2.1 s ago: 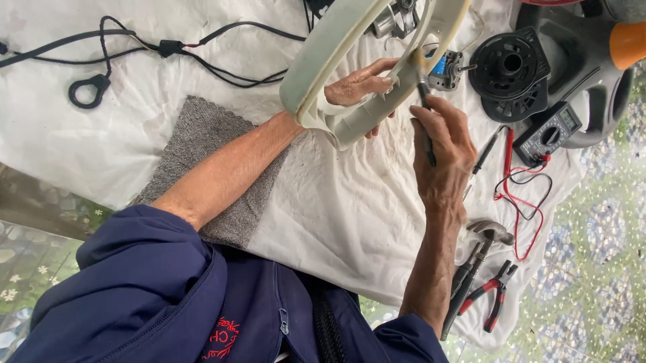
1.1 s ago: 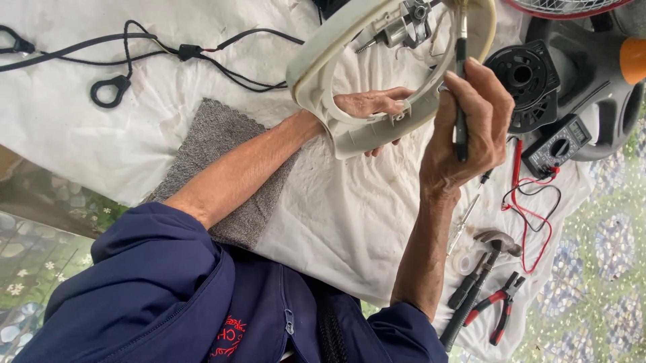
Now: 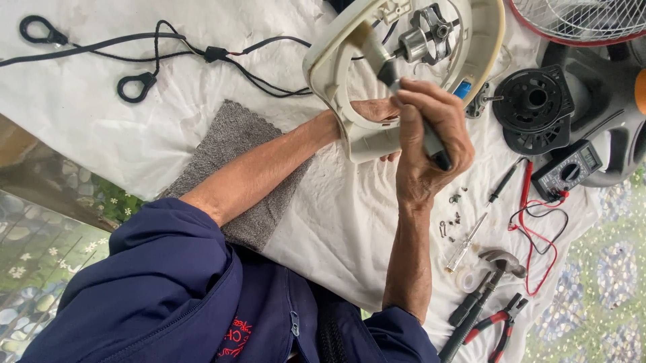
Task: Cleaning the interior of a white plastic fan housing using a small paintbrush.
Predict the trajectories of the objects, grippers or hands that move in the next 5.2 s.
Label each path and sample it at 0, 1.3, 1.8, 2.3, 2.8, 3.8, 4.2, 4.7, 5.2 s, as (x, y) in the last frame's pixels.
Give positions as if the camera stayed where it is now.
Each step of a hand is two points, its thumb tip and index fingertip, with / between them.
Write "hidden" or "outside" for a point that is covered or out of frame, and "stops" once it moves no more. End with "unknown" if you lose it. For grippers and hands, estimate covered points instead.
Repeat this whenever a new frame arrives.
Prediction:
white plastic fan housing ring: (404, 63) (408, 57) (408, 56) (410, 55) (406, 57) (410, 98) (395, 78) (395, 80) (400, 87)
paintbrush with grey and black handle: (396, 86) (416, 144) (387, 164) (399, 166) (404, 175) (565, 142) (494, 142) (496, 134) (507, 149)
left hand: (404, 117)/(426, 106) (400, 106)/(423, 93) (408, 101)/(430, 85) (408, 131)/(423, 109) (407, 144)/(429, 96) (418, 131)/(442, 112) (412, 114)/(435, 92) (415, 115)/(438, 97) (413, 114)/(437, 88)
right hand: (403, 104)/(400, 96) (445, 165)/(448, 155) (397, 179)/(409, 180) (413, 186)/(424, 184) (420, 190)/(429, 189) (612, 173)/(585, 165) (514, 132)/(510, 144) (501, 118)/(493, 127) (540, 148)/(514, 159)

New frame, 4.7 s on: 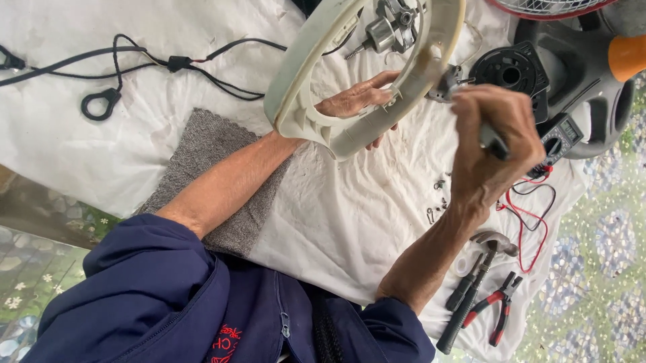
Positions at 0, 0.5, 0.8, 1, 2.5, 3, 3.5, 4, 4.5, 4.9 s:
white plastic fan housing ring: (365, 66) (371, 72) (397, 89) (420, 91) stops
paintbrush with grey and black handle: (464, 106) (474, 118) (498, 153) (491, 146) (439, 88) (442, 92) (419, 115) (419, 138) (467, 145) (513, 131)
left hand: (388, 98)/(410, 79) (386, 97)/(408, 69) (376, 75)/(378, 32) (377, 73)/(368, 25) (382, 84)/(385, 51) stops
right hand: (468, 90)/(462, 100) (504, 113)/(482, 128) (466, 126)/(464, 108) (431, 132)/(469, 90) (451, 93)/(439, 87) (464, 94)/(449, 92) (436, 97)/(424, 111) (416, 117)/(417, 136) (476, 116)/(475, 137) (537, 105)/(520, 128)

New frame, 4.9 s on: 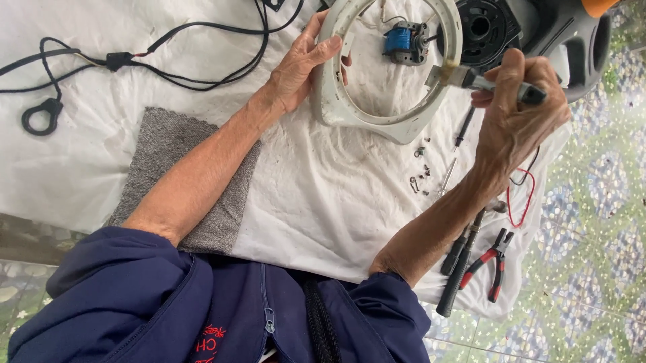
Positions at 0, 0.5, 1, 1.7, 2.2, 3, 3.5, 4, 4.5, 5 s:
paintbrush with grey and black handle: (489, 85) (482, 49) (453, 38) (456, 33) (452, 32) (407, 39) (407, 34) (455, 31) (495, 71) (479, 119)
right hand: (512, 51)/(496, 80) (485, 34)/(484, 53) (431, 49)/(439, 42) (451, 39)/(448, 42) (444, 35)/(447, 31) (410, 38)/(407, 28) (410, 35)/(410, 26) (450, 31)/(453, 24) (496, 62)/(494, 63) (482, 100)/(477, 107)

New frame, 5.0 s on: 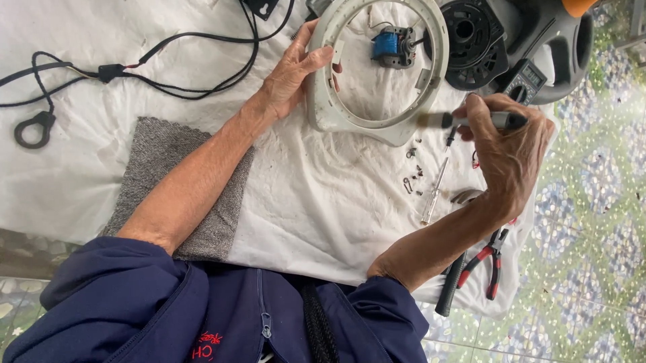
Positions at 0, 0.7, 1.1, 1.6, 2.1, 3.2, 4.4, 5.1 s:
paintbrush with grey and black handle: (466, 120) (470, 83) (429, 117) (386, 120) (363, 95) (367, 64) (543, 96) (569, 107)
left hand: (330, 59)/(330, 21) (329, 61)/(328, 22) (330, 60)/(328, 22) (331, 60)/(329, 23) (318, 50)/(329, 20) (305, 37)/(327, 21) (316, 30)/(333, 20) (314, 30)/(336, 26)
right hand: (468, 101)/(464, 108) (468, 67)/(466, 78) (429, 98)/(426, 117) (380, 109)/(382, 115) (357, 85)/(362, 103) (360, 72)/(362, 63) (577, 108)/(556, 91) (611, 121)/(584, 105)

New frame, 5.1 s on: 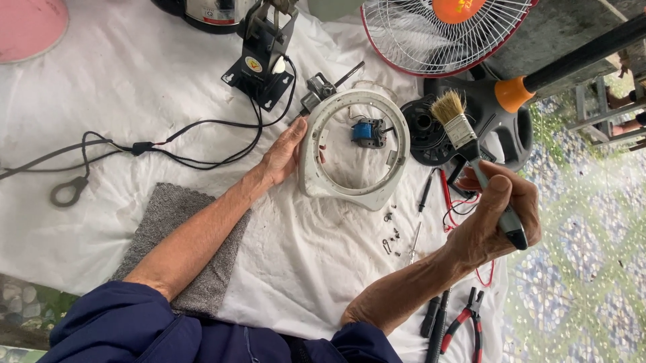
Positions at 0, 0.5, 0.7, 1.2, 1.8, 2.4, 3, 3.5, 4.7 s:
paintbrush with grey and black handle: (478, 169) (486, 172) (485, 170) (487, 170) (425, 148) (374, 126) (378, 123) (370, 120) (360, 126)
left hand: (302, 123)/(320, 120) (301, 122)/(318, 121) (304, 123)/(319, 117) (303, 119)/(320, 119) (308, 123)/(317, 118) (309, 128)/(316, 122) (308, 128)/(315, 125) (315, 136)/(317, 124) (314, 142)/(318, 122)
right hand: (501, 177)/(492, 168) (517, 183)/(500, 175) (514, 182)/(498, 173) (515, 181)/(500, 173) (429, 142)/(424, 142) (373, 123)/(373, 123) (375, 123)/(377, 118) (366, 118)/(365, 114) (365, 122)/(358, 119)

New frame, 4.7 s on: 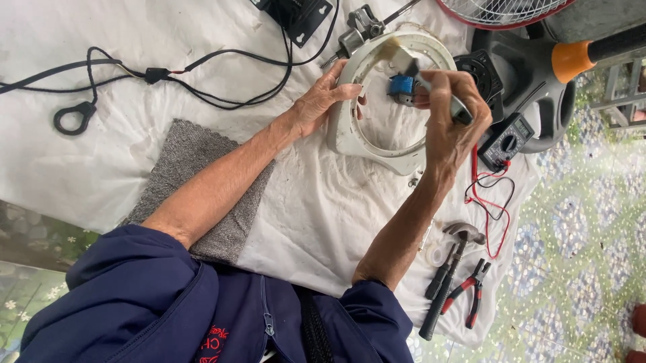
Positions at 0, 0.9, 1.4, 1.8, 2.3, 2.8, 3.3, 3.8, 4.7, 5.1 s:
paintbrush with grey and black handle: (428, 84) (467, 98) (472, 116) (446, 157) (441, 162) (440, 164) (472, 139) (468, 146) (450, 161) (429, 165)
right hand: (438, 79)/(427, 75) (450, 112)/(466, 91) (462, 126)/(468, 115) (449, 137)/(451, 123) (450, 142)/(446, 128) (449, 143)/(445, 130) (476, 149)/(478, 134) (463, 145)/(465, 137) (435, 164)/(446, 153) (421, 186)/(433, 154)

